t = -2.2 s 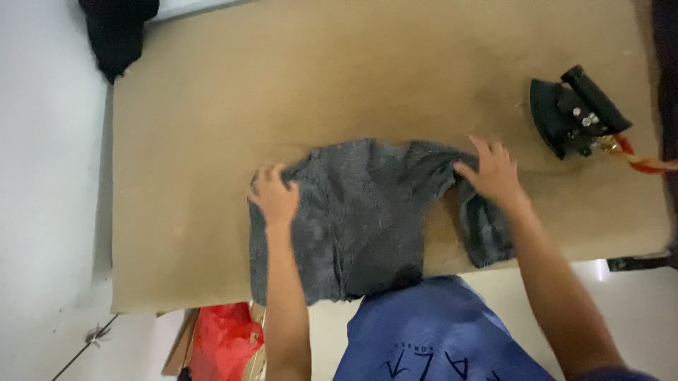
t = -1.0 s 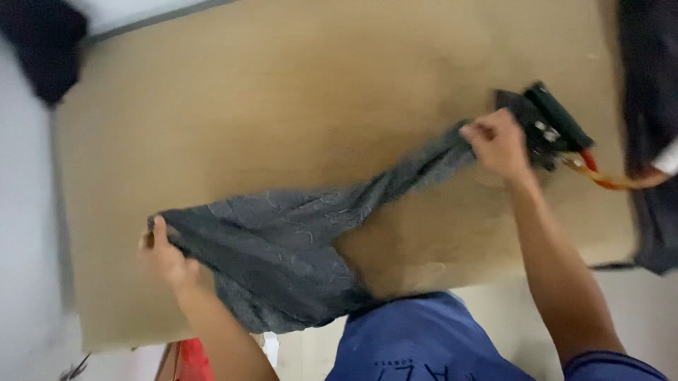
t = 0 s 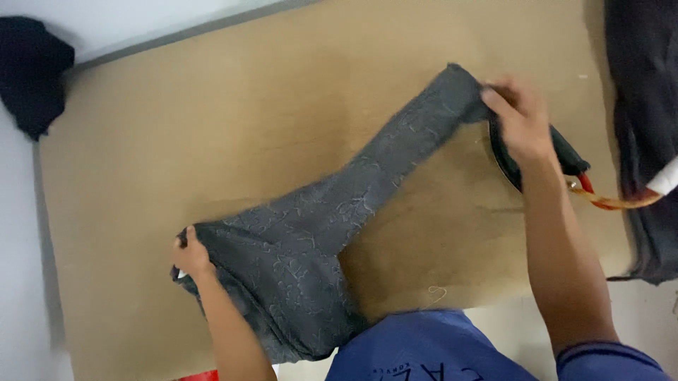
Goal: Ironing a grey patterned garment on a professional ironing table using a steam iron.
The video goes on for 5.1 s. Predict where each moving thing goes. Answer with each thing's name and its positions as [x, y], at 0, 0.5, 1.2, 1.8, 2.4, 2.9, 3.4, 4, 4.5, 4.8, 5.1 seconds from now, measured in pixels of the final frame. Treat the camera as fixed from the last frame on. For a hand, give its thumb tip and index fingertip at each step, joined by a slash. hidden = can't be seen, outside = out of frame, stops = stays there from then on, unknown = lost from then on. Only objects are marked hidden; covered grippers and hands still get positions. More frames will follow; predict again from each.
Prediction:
grey patterned long-sleeve shirt: [297, 249] [295, 252] [283, 249] [288, 248] [293, 251] [284, 256] stops
black steam iron with hose: [535, 159] [535, 159] [535, 159] [535, 159] [535, 159] [518, 142] [501, 219] [473, 152] [491, 212] [423, 229] [357, 250]
left hand: [188, 226]/[180, 238] [198, 229]/[176, 240] [402, 169]/[385, 152] [472, 132]/[466, 114] [487, 170]/[487, 155] [476, 162]/[479, 145] [473, 156]/[475, 142] [439, 211]/[436, 198] [328, 259]/[340, 238] [321, 265]/[337, 238] [321, 259]/[308, 221]
right hand: [483, 90]/[480, 88] [484, 195]/[495, 196] [484, 206]/[487, 205] [500, 208]/[496, 207] [496, 202]/[498, 206] [522, 140]/[554, 126] [498, 203]/[518, 211] [462, 124]/[489, 142] [476, 220]/[488, 203] [406, 252]/[409, 228] [329, 262]/[341, 243]

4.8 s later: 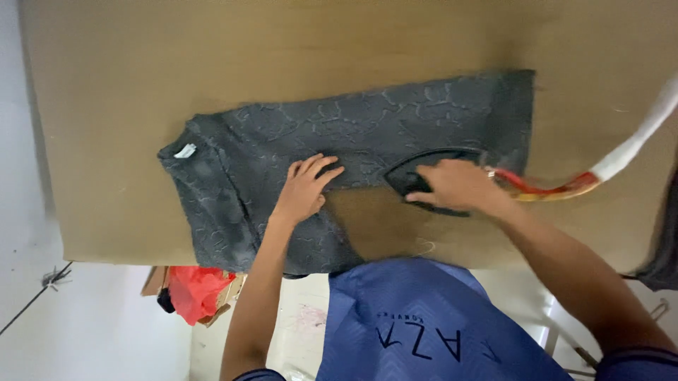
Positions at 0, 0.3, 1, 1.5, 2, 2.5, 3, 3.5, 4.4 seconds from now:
grey patterned long-sleeve shirt: [270, 180] [270, 180] [270, 180] [276, 181] [274, 193] [271, 186] stops
black steam iron with hose: [436, 180] [359, 187] [499, 130] [346, 105] [278, 121] [227, 114] [304, 161] [434, 124] [530, 52]
left hand: [318, 194]/[341, 170] [319, 188]/[313, 144] [271, 140]/[264, 129] [211, 122]/[203, 119] [209, 121]/[208, 130] [188, 127]/[193, 131] [262, 118]/[261, 115] [313, 145]/[309, 132] [314, 149]/[309, 139]
right hand: [411, 200]/[422, 176] [326, 193]/[344, 176] [482, 114]/[515, 120] [325, 120]/[336, 96] [248, 137]/[273, 116] [190, 127]/[215, 108] [279, 178]/[301, 162] [418, 102]/[447, 97] [516, 35]/[540, 52]

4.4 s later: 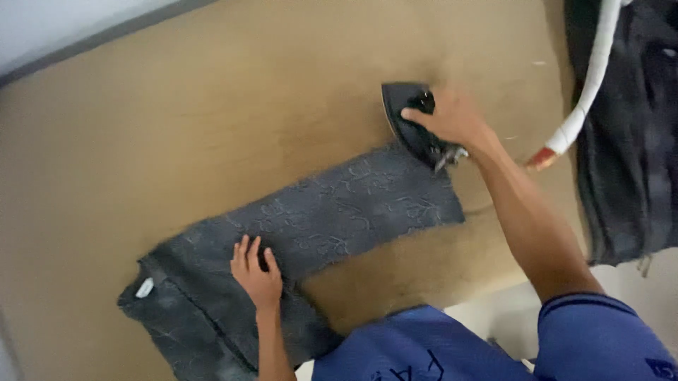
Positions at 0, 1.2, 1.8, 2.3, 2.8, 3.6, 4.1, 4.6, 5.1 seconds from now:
grey patterned long-sleeve shirt: [238, 291] [260, 281] [251, 293] [263, 311] [267, 315] [265, 337] [395, 356] [411, 337] [380, 268]
black steam iron with hose: [418, 124] [341, 107] stops
left hand: [266, 250]/[259, 241] [184, 324]/[162, 333] [241, 328]/[229, 335] [240, 380]/outside outside outside outside [205, 365]/[193, 353] [179, 302]/[169, 303]
right hand: [403, 112]/[429, 116] [234, 212]/[232, 200] [266, 288]/[255, 278] [312, 314]/[311, 297] [305, 323]/[311, 321] [310, 338]/[310, 327] [517, 360]/[515, 354] unknown

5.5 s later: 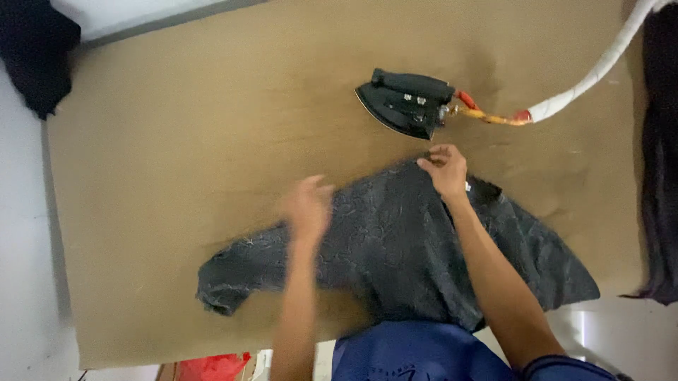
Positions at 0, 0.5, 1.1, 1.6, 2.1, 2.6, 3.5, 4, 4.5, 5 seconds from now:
grey patterned long-sleeve shirt: [408, 243] [406, 229] [392, 247] [392, 247] [400, 252] [377, 272] [354, 269] [362, 272] [369, 270] [431, 205]
black steam iron with hose: [406, 104] [406, 104] [403, 181] [388, 149] [387, 126] [387, 126] [387, 126] [387, 126] [382, 128] [294, 289]
left hand: [322, 191]/[314, 181] [380, 171]/[369, 168] [362, 170]/[359, 173] [288, 228]/[290, 228] [217, 287]/[219, 290] [171, 287]/[163, 291] [159, 276]/[164, 276] [184, 280]/[187, 282] [185, 289]/[185, 293] [184, 284]/[186, 288]
right hand: [420, 159]/[433, 149] [411, 142]/[423, 136] [387, 160]/[420, 154] [369, 128]/[395, 129] [362, 150]/[367, 138] [341, 208]/[344, 185] [334, 209]/[335, 184] [320, 234]/[312, 209] [369, 84]/[376, 86] [278, 295]/[286, 275]

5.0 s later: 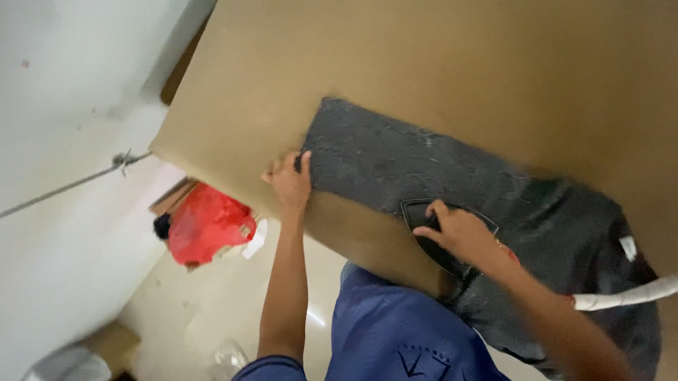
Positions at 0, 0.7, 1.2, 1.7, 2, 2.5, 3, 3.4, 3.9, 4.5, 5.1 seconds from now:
grey patterned long-sleeve shirt: [530, 243] [530, 243] [509, 229] [524, 256] [524, 256] [524, 256] [524, 256] [521, 258] [551, 249] [493, 281] [440, 337]
black steam iron with hose: [447, 235] [331, 188] [327, 172] [341, 126] [411, 174] [497, 230] [600, 190] [558, 244] [646, 133] [627, 139] [627, 139]
left hand: [308, 149]/[299, 154] [282, 144]/[275, 146] [330, 109]/[327, 94] [286, 86]/[284, 86] [360, 124]/[360, 112] [390, 124]/[384, 117] [481, 152]/[478, 138] [564, 173]/[549, 170] [570, 178]/[558, 172] [466, 198]/[463, 196] [315, 285]/[310, 282]
right hand: [420, 228]/[433, 215] [300, 193]/[320, 182] [295, 169]/[317, 161] [305, 105]/[324, 102] [385, 152]/[405, 158] [481, 217]/[495, 212] [602, 190]/[606, 191] [566, 218]/[575, 225] [645, 112]/outside [559, 332]/[587, 322] outside

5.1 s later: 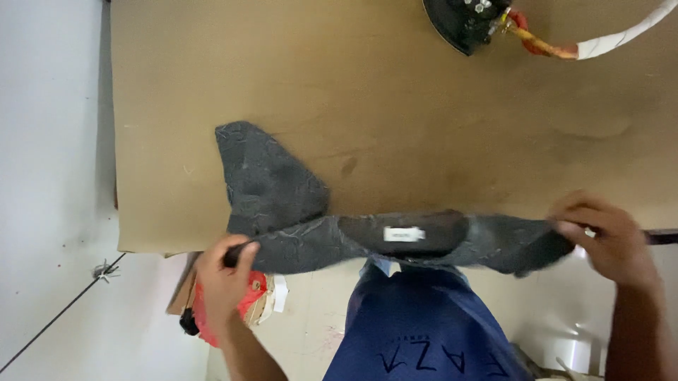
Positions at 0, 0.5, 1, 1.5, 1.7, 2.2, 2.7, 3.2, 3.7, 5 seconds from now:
grey patterned long-sleeve shirt: [397, 243] [378, 149] [360, 144] [369, 140] stops
black steam iron with hose: [466, 19] [466, 19] [466, 19] outside outside [375, 32] [338, 44] [389, 131] [399, 186] [509, 180]
left hand: [242, 247]/[238, 248] [182, 84]/[180, 87] [263, 46]/[251, 43] [331, 51]/[324, 40] [330, 47]/[324, 37] [336, 53]/[315, 27] [297, 67]/[281, 47] [370, 55]/[382, 52] [394, 89]/[395, 62] [507, 100]/[523, 111]
right hand: [578, 226]/[574, 230] [534, 37]/[537, 47] [429, 28]/[443, 16] outside outside [338, 5]/[367, 5] [303, 24]/[326, 23] [368, 97]/[392, 98] [379, 168]/[398, 170] [500, 151]/[513, 159]

